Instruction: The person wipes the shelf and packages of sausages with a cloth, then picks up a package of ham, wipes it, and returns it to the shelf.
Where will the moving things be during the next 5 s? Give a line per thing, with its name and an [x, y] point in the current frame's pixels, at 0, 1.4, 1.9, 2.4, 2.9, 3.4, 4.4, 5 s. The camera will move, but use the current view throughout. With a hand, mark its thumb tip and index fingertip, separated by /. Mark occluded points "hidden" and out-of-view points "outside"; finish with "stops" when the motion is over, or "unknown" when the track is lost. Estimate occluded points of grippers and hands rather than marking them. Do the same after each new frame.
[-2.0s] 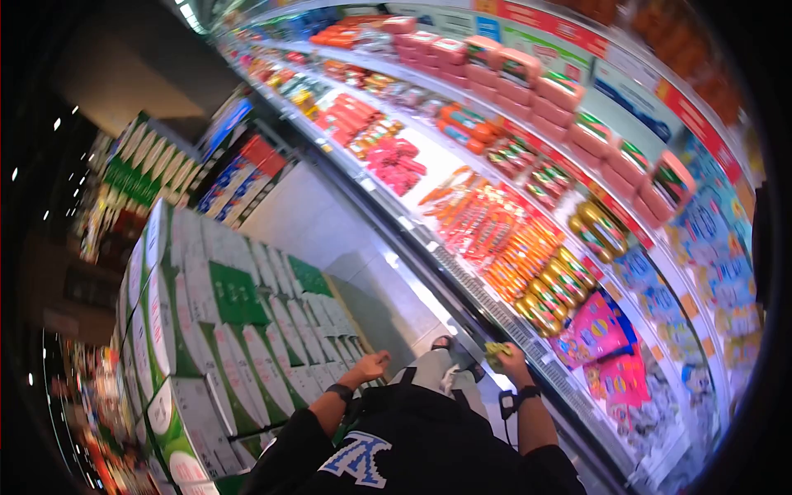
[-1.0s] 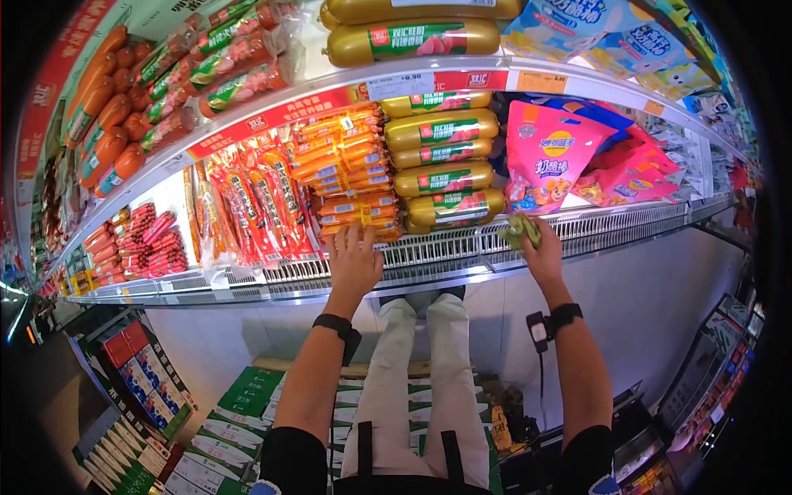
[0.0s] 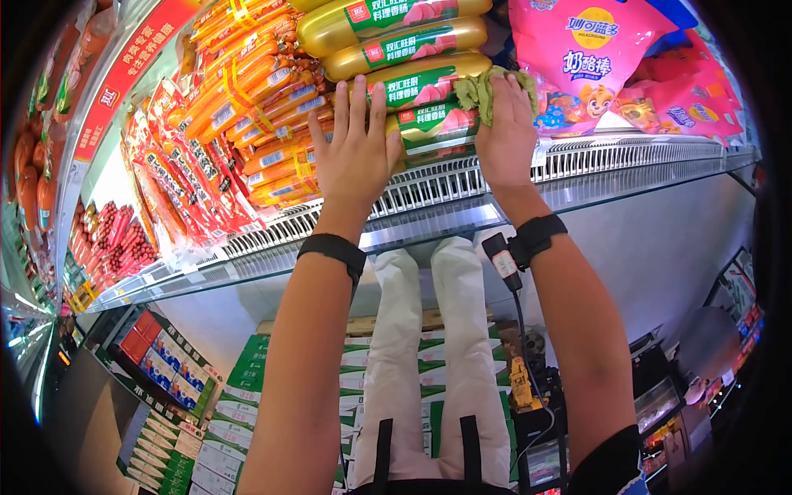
green cloth: [490, 93] [342, 151] [274, 174] [269, 161] [454, 139] [432, 107] [424, 106] [422, 102]
left hand: [392, 129]/[379, 83] [274, 260]/[271, 260] stops
right hand: [494, 112]/[495, 75] [340, 149]/[346, 117] [294, 175]/[271, 147] [286, 161]/[267, 136] [478, 150]/[457, 114] [424, 105]/[433, 91] [423, 110]/[419, 70] [420, 107]/[411, 61]

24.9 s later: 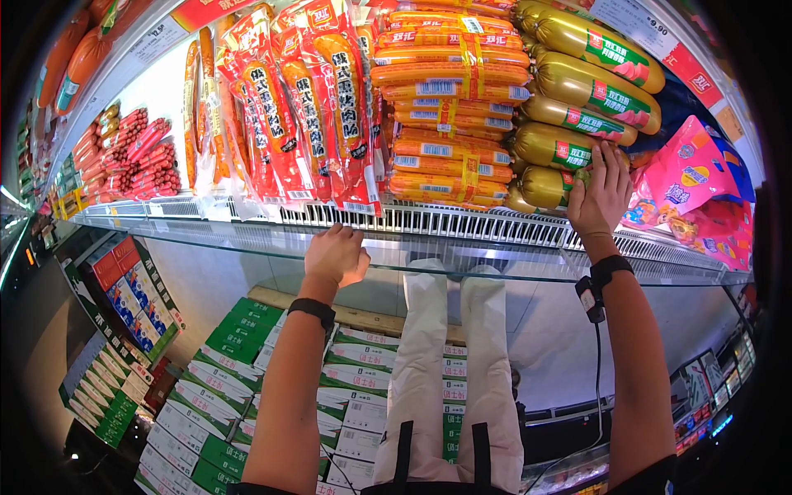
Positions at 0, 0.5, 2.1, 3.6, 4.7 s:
green cloth: [583, 176] hidden [583, 177] [586, 172] [583, 201]

